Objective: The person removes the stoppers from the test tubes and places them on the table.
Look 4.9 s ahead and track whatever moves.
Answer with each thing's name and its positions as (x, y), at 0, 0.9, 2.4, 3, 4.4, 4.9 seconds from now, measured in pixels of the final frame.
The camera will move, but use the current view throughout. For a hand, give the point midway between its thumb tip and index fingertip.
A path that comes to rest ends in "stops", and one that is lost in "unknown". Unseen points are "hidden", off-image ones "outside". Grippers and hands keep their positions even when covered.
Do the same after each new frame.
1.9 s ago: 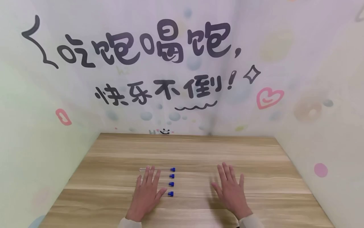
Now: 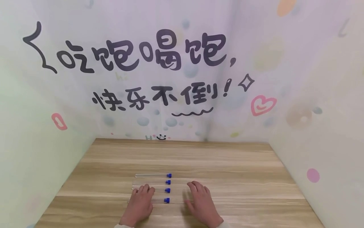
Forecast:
clear test tube: (148, 201) (149, 201) (163, 200) (168, 204) (171, 204) (170, 202)
blue stopper: (167, 200) (167, 201) (182, 199) (186, 204) stops
left hand: (152, 198) (151, 202) (163, 199) (169, 205) stops
right hand: (186, 192) (184, 192) (180, 200) (185, 204) stops

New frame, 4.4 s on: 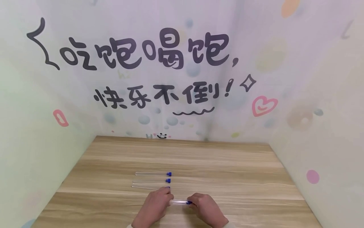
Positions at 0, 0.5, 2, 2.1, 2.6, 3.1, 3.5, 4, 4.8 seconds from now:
clear test tube: (171, 202) (170, 200) (163, 197) (163, 198) (159, 199) (157, 200) (155, 201) (154, 203) (151, 205)
blue stopper: (189, 203) (188, 200) (199, 196) (200, 196) (207, 196) (212, 197) (215, 199) (216, 201) (221, 205)
left hand: (170, 202) (169, 201) (163, 196) (163, 197) (159, 199) (158, 201) (157, 202) (155, 202) (152, 206)
right hand: (187, 203) (186, 201) (197, 197) (198, 197) (205, 198) (209, 198) (212, 201) (215, 202) (220, 206)

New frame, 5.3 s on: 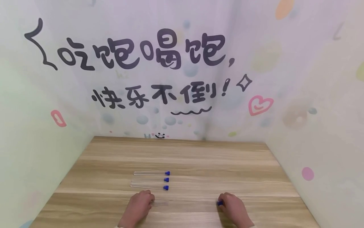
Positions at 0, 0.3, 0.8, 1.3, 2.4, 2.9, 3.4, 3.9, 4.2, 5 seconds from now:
left hand: (151, 205) (151, 204) (151, 204) (151, 201) (151, 193) (151, 190) (151, 188) (150, 187) (149, 187) (147, 186)
right hand: (219, 204) (219, 204) (218, 204) (219, 201) (211, 194) (205, 189) (198, 186) (190, 186) (186, 187) (180, 187)

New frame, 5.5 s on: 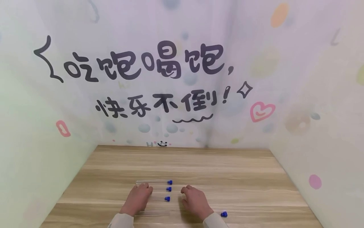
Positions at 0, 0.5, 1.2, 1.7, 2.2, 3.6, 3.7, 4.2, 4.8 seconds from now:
clear test tube: (150, 198) (151, 199) (154, 198) (158, 197) (161, 196) (167, 196) (167, 196) (169, 197) (169, 197)
blue stopper: (167, 199) (169, 200) (172, 198) (176, 197) (179, 197) (185, 196) (186, 196) (188, 197) (188, 198)
left hand: (147, 196) (148, 197) (152, 196) (156, 194) (158, 194) (164, 193) (165, 193) stops

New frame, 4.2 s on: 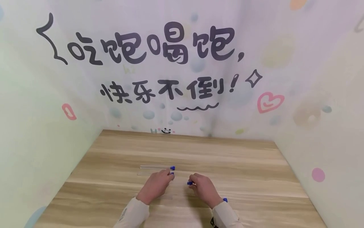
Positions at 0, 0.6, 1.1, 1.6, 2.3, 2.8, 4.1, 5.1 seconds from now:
clear test tube: (172, 182) (172, 182) (172, 180) (172, 179) (165, 179) (158, 179) (155, 184) (155, 185)
blue stopper: (190, 183) (190, 184) (191, 181) (192, 180) (200, 177) (215, 175) (223, 186) (222, 186)
left hand: (169, 180) (169, 180) (169, 178) (170, 178) (166, 177) (160, 177) (154, 182) (153, 183)
right hand: (189, 185) (189, 186) (190, 183) (191, 182) (198, 178) (213, 175) (221, 187) (222, 188)

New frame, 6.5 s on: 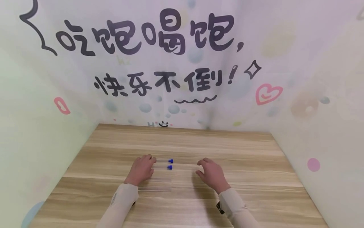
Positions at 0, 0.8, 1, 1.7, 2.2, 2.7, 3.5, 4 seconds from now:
clear test tube: (153, 167) (153, 167) (153, 167) (153, 167) (153, 168) (156, 167) (164, 166) (167, 165)
blue stopper: (170, 168) (170, 168) (170, 168) (170, 168) (170, 168) (173, 167) (181, 167) (184, 166)
left hand: (153, 165) (152, 166) (151, 166) (150, 166) (150, 166) (153, 166) (160, 166) (163, 165)
right hand: (196, 168) (188, 170) (188, 170) (186, 170) (185, 171) (184, 171) (183, 167) (183, 167)

